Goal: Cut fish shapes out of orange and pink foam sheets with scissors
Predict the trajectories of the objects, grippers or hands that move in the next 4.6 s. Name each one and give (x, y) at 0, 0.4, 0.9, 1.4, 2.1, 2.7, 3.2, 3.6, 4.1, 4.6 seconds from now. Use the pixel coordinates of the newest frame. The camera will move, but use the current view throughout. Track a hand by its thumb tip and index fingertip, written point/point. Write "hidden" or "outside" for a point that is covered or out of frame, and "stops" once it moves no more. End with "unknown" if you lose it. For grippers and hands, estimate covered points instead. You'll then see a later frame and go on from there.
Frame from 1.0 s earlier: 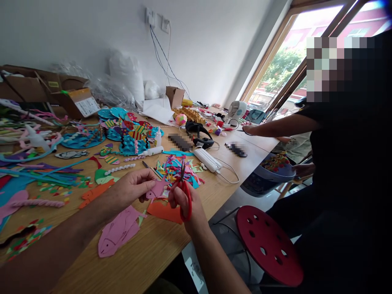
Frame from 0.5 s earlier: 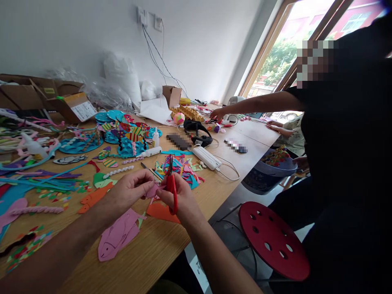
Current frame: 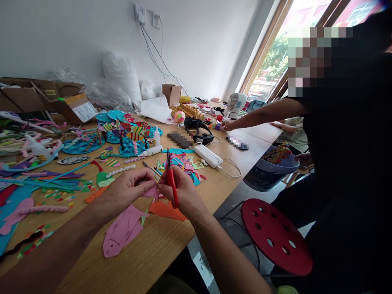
red-handled scissors: (171, 180) (175, 176) (175, 175) (168, 206) (165, 208) (165, 208) (165, 208) (165, 209) (165, 209) (181, 182)
small pink foam fish: (152, 191) (149, 180) (149, 178) (141, 175) (142, 176) (142, 176) (143, 176) (143, 176) (144, 177) (147, 180)
left hand: (159, 183)/(155, 190) (158, 176)/(154, 186) (158, 175)/(154, 181) (155, 176)/(151, 180) (156, 177)/(151, 180) (156, 178)/(152, 180) (156, 176)/(152, 181) (157, 177)/(153, 182) (158, 177)/(153, 182) (161, 182)/(152, 190)
right hand: (154, 188)/(163, 180) (156, 180)/(166, 177) (155, 176)/(165, 175) (152, 198)/(164, 211) (148, 202)/(162, 214) (149, 202)/(162, 215) (150, 202)/(163, 215) (150, 202)/(162, 215) (151, 204)/(164, 216) (161, 190)/(170, 185)

